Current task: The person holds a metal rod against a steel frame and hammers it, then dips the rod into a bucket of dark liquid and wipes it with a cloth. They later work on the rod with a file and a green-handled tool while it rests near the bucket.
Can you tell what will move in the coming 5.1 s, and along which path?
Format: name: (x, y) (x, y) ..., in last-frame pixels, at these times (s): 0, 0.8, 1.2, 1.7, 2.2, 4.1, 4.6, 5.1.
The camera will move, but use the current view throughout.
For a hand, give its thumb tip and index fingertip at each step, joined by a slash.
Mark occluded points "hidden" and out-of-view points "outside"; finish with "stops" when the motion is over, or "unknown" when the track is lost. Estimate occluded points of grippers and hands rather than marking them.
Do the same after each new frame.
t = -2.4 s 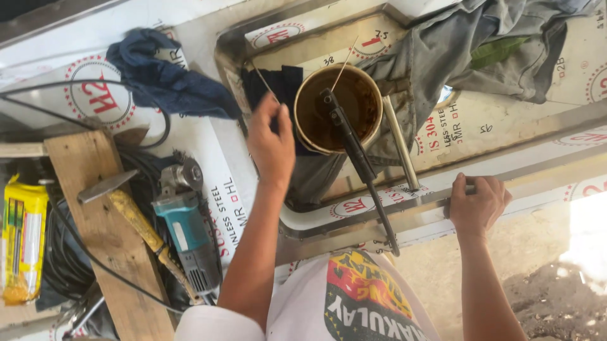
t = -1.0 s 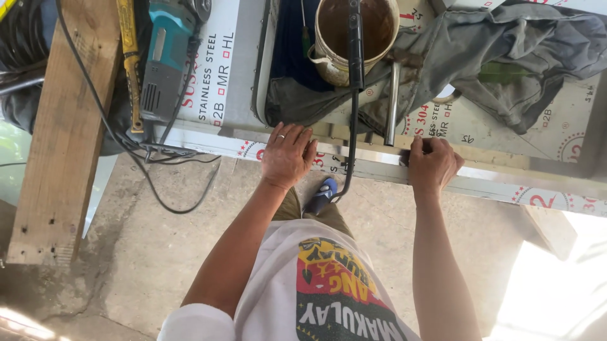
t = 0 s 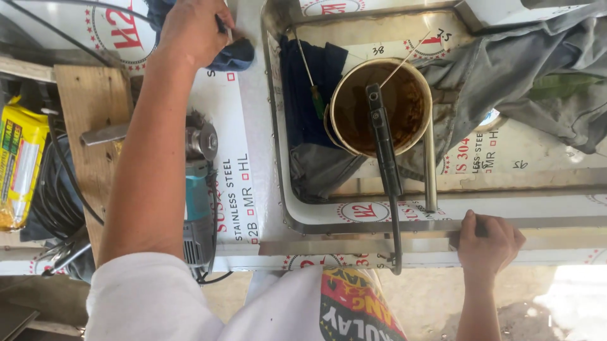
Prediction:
crumpled blue cloth: (204, 43) (206, 7) (210, 6) (211, 10) (206, 22) (217, 30) (197, 23) (177, 15)
left hand: (231, 38)/(227, 26) (252, 42)/(230, 29) (255, 42)/(232, 31) (256, 42)/(234, 33) (255, 42)/(233, 32) outside unknown
right hand: (471, 217)/(473, 224) (465, 214)/(468, 225) (462, 216)/(467, 226) (464, 216)/(467, 227) (466, 218)/(469, 226) (477, 209)/(479, 219) (477, 209)/(478, 218) (479, 204)/(482, 215)

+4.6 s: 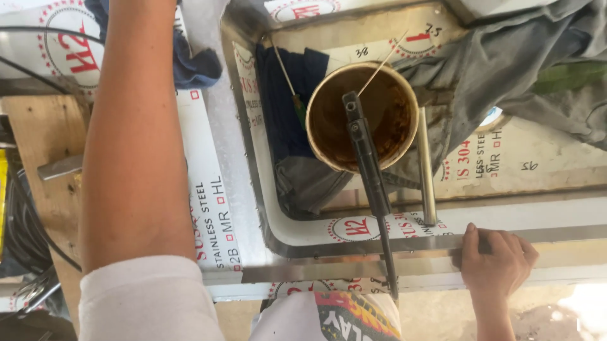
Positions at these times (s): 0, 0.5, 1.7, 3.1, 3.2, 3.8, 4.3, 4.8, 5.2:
crumpled blue cloth: (141, 40) (108, 20) stops
right hand: (474, 231)/(477, 241) (476, 228)/(480, 238) (502, 211)/(509, 203) (483, 212)/(495, 211) (480, 210)/(494, 210) (484, 218)/(497, 216) (441, 246)/(444, 245) (274, 263)/(296, 256) (281, 259)/(297, 256)

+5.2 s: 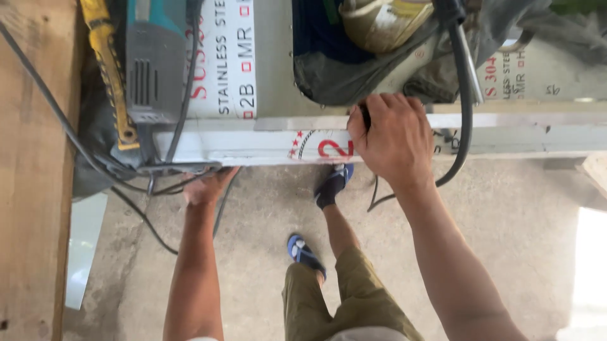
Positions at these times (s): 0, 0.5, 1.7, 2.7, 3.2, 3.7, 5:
left hand: (236, 172)/(216, 148) (234, 171)/(219, 153) (239, 180)/(226, 170) outside outside outside outside
right hand: (354, 116)/(367, 125) (358, 133)/(367, 139) (356, 139)/(363, 143) (357, 75)/(362, 56) outside outside outside

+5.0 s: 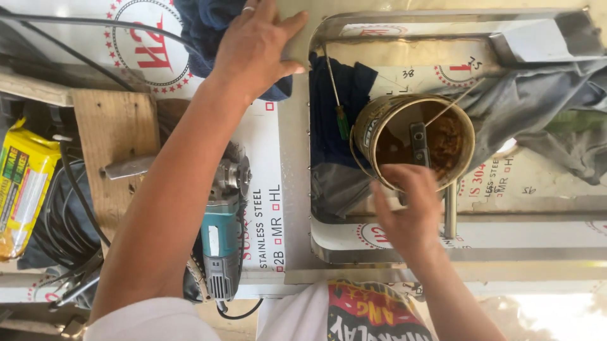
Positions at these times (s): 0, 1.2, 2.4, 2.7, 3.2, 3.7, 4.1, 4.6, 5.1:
yellow-handled hammer: (131, 172) (229, 140) (347, 75) (344, 69) (364, 87) (332, 130) (343, 132) (334, 114) (302, 118)
left hand: (298, 71)/(303, 18) (241, 138)/(218, 144) (305, 32)/(298, 1) (303, 35)/(296, 4) (302, 34)/(295, 6) (325, 4)/(310, 16) (331, 8)/(318, 16) (319, 50)/(308, 52) (313, 62)/(301, 56)
right hand: (378, 182)/(391, 169) (281, 232)/(285, 170) (349, 118)/(365, 81) (345, 111)/(360, 75) (363, 123)/(368, 99) (340, 167)/(347, 146) (349, 165)/(355, 145) (331, 156)/(339, 127) (337, 118)/(347, 110)

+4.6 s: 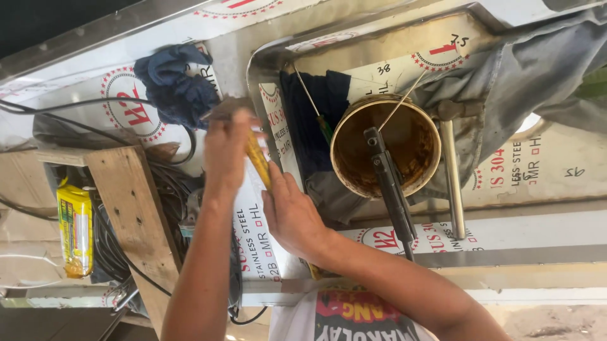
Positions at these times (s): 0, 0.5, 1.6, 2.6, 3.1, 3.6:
yellow-handled hammer: (256, 156) (234, 161) (236, 157) (247, 189) (237, 165) (236, 141)
green-handled screwdriver: (318, 114) (318, 113) (305, 111) (182, 81) hidden hidden
left hand: (219, 103)/(227, 96) (231, 107)/(224, 99) (237, 101)/(232, 100) (241, 101)/(228, 92) (237, 98)/(226, 96) (233, 80)/(222, 82)
right hand: (264, 195)/(273, 163) (310, 131)/(321, 120) (312, 120)/(323, 114) (132, 98)/(181, 89) (98, 60)/(113, 53) (215, 55)/(236, 58)

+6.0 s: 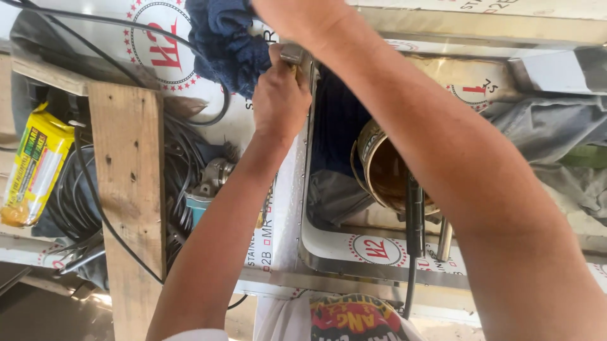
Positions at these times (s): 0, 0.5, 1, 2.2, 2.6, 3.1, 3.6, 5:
yellow-handled hammer: (283, 114) (279, 112) (281, 133) (288, 132) (288, 135) (288, 136) (287, 139) (542, 269)
green-handled screwdriver: hidden hidden hidden (423, 103) (411, 105) (422, 102) (417, 110) (427, 119)
left hand: (302, 67)/(283, 51) (313, 58)/(282, 43) (317, 59)/(302, 45) (320, 55)/(312, 56) (318, 56)/(310, 58) (321, 56)/(312, 58) (329, 56)/(310, 45) (456, 151)/(412, 133)

